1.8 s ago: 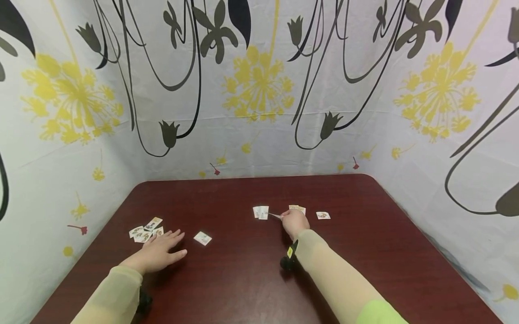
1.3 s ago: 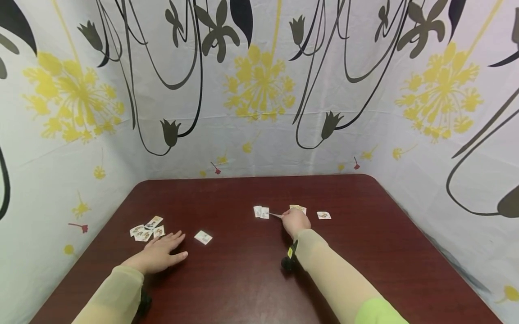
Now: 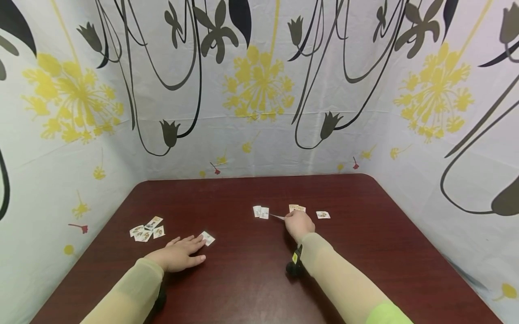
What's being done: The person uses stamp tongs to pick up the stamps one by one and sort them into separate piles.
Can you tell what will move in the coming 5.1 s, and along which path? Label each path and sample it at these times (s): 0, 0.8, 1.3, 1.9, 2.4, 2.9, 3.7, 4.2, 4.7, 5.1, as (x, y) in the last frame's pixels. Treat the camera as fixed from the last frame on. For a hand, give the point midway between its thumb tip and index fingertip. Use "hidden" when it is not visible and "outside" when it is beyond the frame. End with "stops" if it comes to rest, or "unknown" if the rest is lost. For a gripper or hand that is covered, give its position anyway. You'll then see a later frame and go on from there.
metal stamp tongs: (278, 217) (276, 225) (273, 229) (271, 231) (270, 236) (270, 239) (273, 243) stops
pale white stamp: (207, 238) (223, 242) (226, 243) (232, 244) (235, 244) (243, 247) hidden hidden (260, 249) (260, 249)
left hand: (211, 251) (226, 255) (229, 255) (234, 256) (237, 257) (245, 259) unknown
right hand: (290, 218) (287, 226) (285, 230) (283, 233) (281, 238) (282, 241) (286, 245) stops

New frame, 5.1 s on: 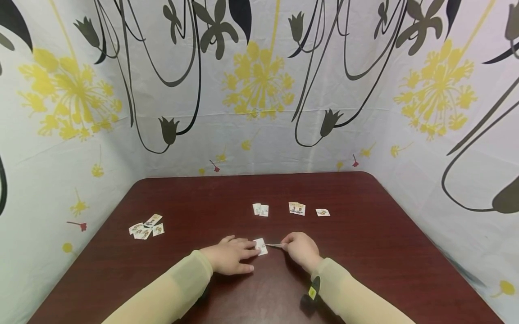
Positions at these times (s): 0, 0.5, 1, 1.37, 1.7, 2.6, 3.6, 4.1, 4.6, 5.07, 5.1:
metal stamp tongs: (275, 245) (276, 246) (276, 247) (276, 243) (276, 238) (274, 225) (274, 215) stops
pale white stamp: (260, 247) (261, 247) (261, 247) (261, 244) (261, 238) (260, 224) (261, 214) stops
right hand: (287, 246) (287, 248) (287, 248) (287, 246) (287, 240) (285, 227) (284, 217) stops

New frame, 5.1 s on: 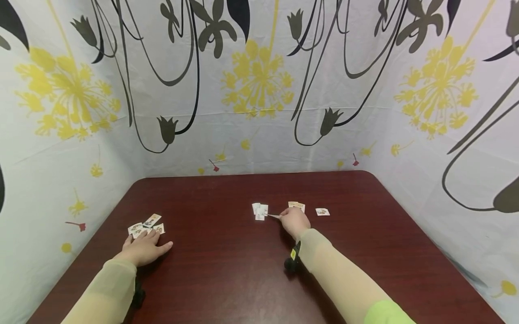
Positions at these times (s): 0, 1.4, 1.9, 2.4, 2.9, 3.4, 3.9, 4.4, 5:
metal stamp tongs: (274, 216) (271, 225) (271, 230) (273, 232) (274, 234) (275, 234) (277, 235) (278, 237) (277, 239)
white stamp with orange picture: hidden (182, 231) (196, 233) (211, 236) (221, 238) (234, 240) (243, 242) (252, 242) hidden
right hand: (284, 217) (283, 228) (284, 231) (285, 234) (286, 236) (287, 237) (289, 238) stops

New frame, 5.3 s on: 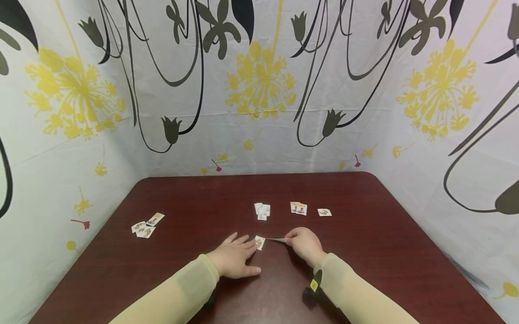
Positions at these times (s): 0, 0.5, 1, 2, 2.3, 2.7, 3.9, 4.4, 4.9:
metal stamp tongs: (277, 239) (276, 240) (277, 240) (277, 242) (276, 242) (277, 243) (278, 245) (282, 244) (298, 239)
white stamp with orange picture: hidden hidden (260, 242) hidden hidden (260, 243) (263, 245) (266, 244) (281, 238)
right hand: (290, 242) (288, 242) (288, 243) (288, 244) (287, 244) (288, 245) (290, 247) (295, 246) (311, 241)

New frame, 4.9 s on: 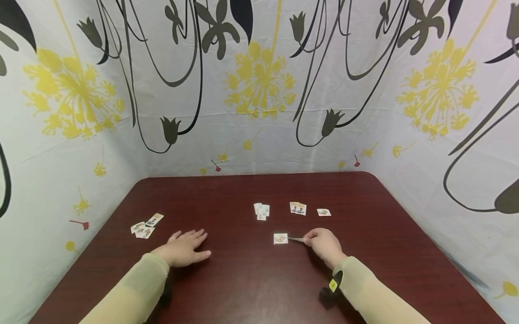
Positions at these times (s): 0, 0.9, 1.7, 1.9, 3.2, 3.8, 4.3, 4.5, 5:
metal stamp tongs: (298, 239) (330, 227) (340, 221) (341, 222) (342, 226) (336, 232) (323, 235) (318, 236) (305, 238)
white stamp with orange picture: (281, 238) (313, 222) (324, 216) stops
white stamp with orange picture: (145, 232) (146, 232) (156, 235) (163, 236) hidden (207, 240) (225, 242) (231, 243) (245, 244)
left hand: (214, 244) (163, 239) (168, 245) (175, 247) unknown
right hand: (310, 241) (342, 230) (352, 226) (352, 226) (356, 231) (350, 236) (336, 238) (331, 239) (318, 241)

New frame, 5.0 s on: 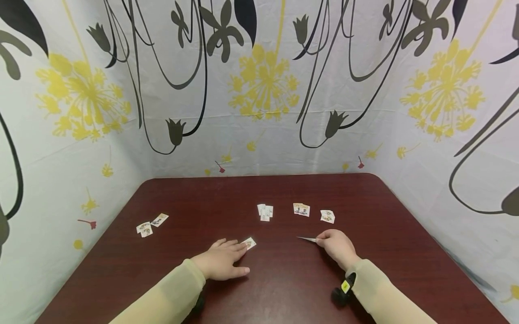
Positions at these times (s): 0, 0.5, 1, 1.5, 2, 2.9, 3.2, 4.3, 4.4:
metal stamp tongs: (308, 239) (298, 240) (291, 242) (285, 244) (281, 244) (282, 246) stops
white stamp with orange picture: (248, 244) (258, 245) (262, 247) (266, 248) stops
right hand: (322, 242) (311, 243) (303, 245) (297, 246) (292, 246) (294, 247) stops

